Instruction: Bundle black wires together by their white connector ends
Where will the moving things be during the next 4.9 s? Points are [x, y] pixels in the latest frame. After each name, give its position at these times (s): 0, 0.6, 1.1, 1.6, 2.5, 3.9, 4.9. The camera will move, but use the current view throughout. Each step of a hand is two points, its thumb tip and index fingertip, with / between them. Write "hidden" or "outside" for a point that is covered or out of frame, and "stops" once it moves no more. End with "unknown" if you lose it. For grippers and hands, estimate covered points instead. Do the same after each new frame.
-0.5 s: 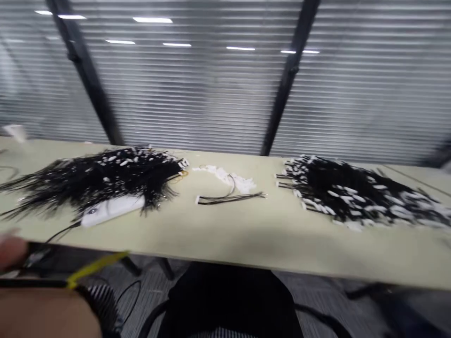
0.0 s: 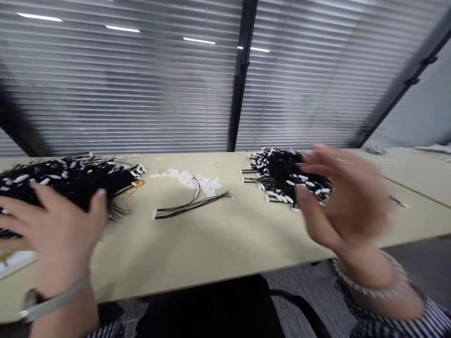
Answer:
black wire harness with white connectors: [192, 205] [190, 207] [213, 196] [230, 208] [223, 216] [231, 200] [238, 202]
right hand: [284, 186]/[294, 157] [194, 178]/[197, 176] [218, 160]/[220, 165] [244, 172]/[246, 168] [219, 200]/[222, 206] [256, 165]/[257, 166] [275, 155]/[271, 152]

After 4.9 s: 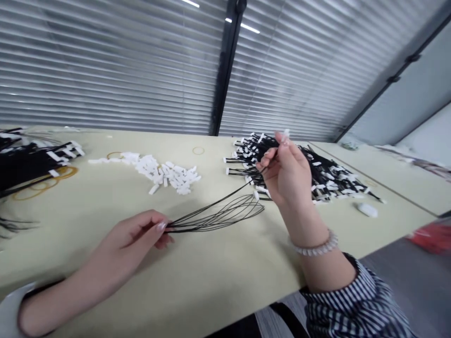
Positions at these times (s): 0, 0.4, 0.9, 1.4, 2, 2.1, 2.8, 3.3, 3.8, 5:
black wire harness with white connectors: [222, 212] [221, 213] [207, 211] [208, 210] [198, 220] [193, 222] [200, 209] [198, 213] [198, 215] [202, 211]
left hand: [171, 221]/[170, 235] [165, 224]/[169, 222] [166, 225]/[166, 213] [167, 221]/[167, 213] [165, 220]/[163, 209] [166, 220]/[164, 208] [160, 216]/[164, 210] [163, 216]/[168, 212] [161, 215]/[167, 212] [154, 210]/[164, 214]
right hand: [282, 140]/[273, 136] [263, 149]/[261, 141] [306, 175]/[307, 160] [330, 166]/[300, 150] [233, 208]/[219, 194] [213, 215]/[204, 204] [185, 230]/[177, 225] [190, 111]/[186, 112] [152, 192]/[151, 196] [182, 197]/[187, 205]

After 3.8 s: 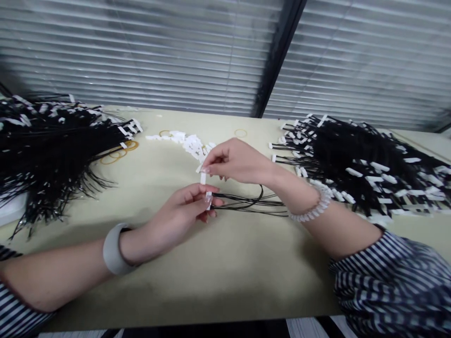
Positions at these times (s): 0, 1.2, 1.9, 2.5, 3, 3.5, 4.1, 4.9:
black wire harness with white connectors: [252, 201] [257, 198] [260, 196] [260, 194] [262, 193] [265, 191] [262, 191] [257, 191]
left hand: [214, 195]/[219, 192] [207, 188]/[215, 194] [207, 190]/[211, 190] [213, 197]/[215, 185] [216, 194]/[220, 187] [221, 205]/[223, 196] [215, 197]/[216, 192] [212, 196]/[212, 196]
right hand: [207, 170]/[204, 174] [237, 180]/[240, 189] [239, 147]/[233, 152] [287, 154]/[282, 155] [229, 213]/[224, 224] [224, 206]/[222, 218] [226, 208]/[219, 211] [234, 215]/[232, 223]

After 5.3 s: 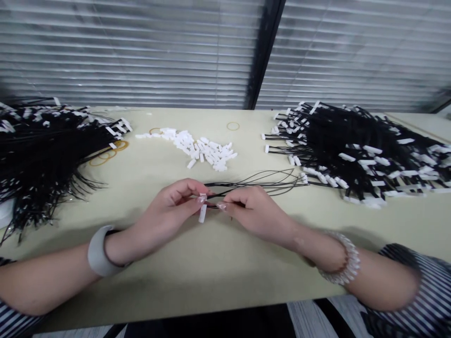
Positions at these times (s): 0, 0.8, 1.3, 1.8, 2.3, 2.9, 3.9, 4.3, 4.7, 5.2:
black wire harness with white connectors: [250, 184] [238, 192] [233, 190] [229, 193] [226, 190] [223, 197] [269, 206] [251, 216] [260, 202] [255, 218]
left hand: [206, 198]/[208, 196] [199, 204]/[197, 197] [193, 202]/[193, 194] [189, 205]/[193, 193] [188, 201]/[192, 187] [190, 204]/[196, 187] [200, 233]/[208, 231] [203, 300]/[212, 224] [199, 271]/[211, 261] [194, 195]/[208, 200]
right hand: [221, 204]/[228, 219] [246, 181]/[247, 187] [262, 174]/[260, 174] [248, 193]/[242, 189] [251, 183]/[253, 186] [243, 191]/[236, 180] [264, 136]/[261, 151] [224, 153]/[232, 170] [244, 139]/[249, 148] [220, 203]/[218, 210]

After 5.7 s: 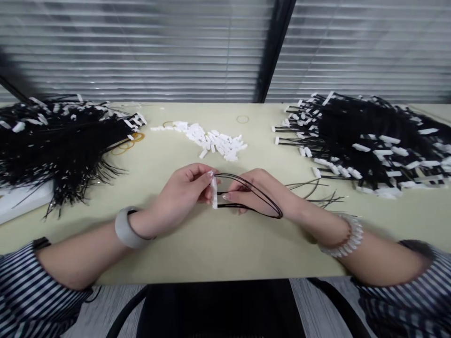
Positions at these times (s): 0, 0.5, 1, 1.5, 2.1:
black wire harness with white connectors: [264, 199] [261, 201] [261, 203] [257, 199] [261, 186]
left hand: [216, 174]/[219, 179] [219, 183]/[218, 180] [219, 179]/[213, 195] [210, 173]/[210, 185] [207, 170]/[209, 184]
right hand: [227, 197]/[238, 210] [230, 197]/[240, 208] [224, 194]/[236, 209] [241, 196]/[249, 203] [270, 151]/[237, 171]

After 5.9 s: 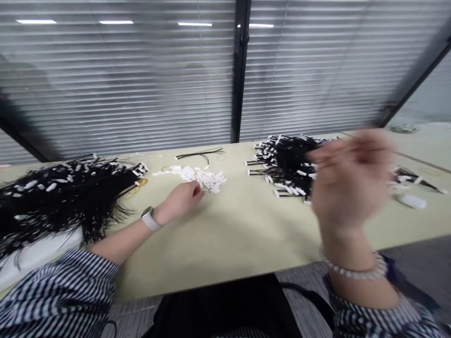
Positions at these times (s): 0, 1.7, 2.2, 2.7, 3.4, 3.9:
small white plastic connector: hidden [236, 178] [218, 237] [210, 215] [157, 103] [187, 71]
black wire harness with white connectors: hidden hidden [222, 150] [293, 142] [173, 175] [189, 158]
right hand: [295, 162]/[289, 147] [237, 181]/[235, 179] [221, 236]/[212, 243] [213, 219]/[205, 218] [160, 101]/[159, 108] [187, 72]/[178, 80]

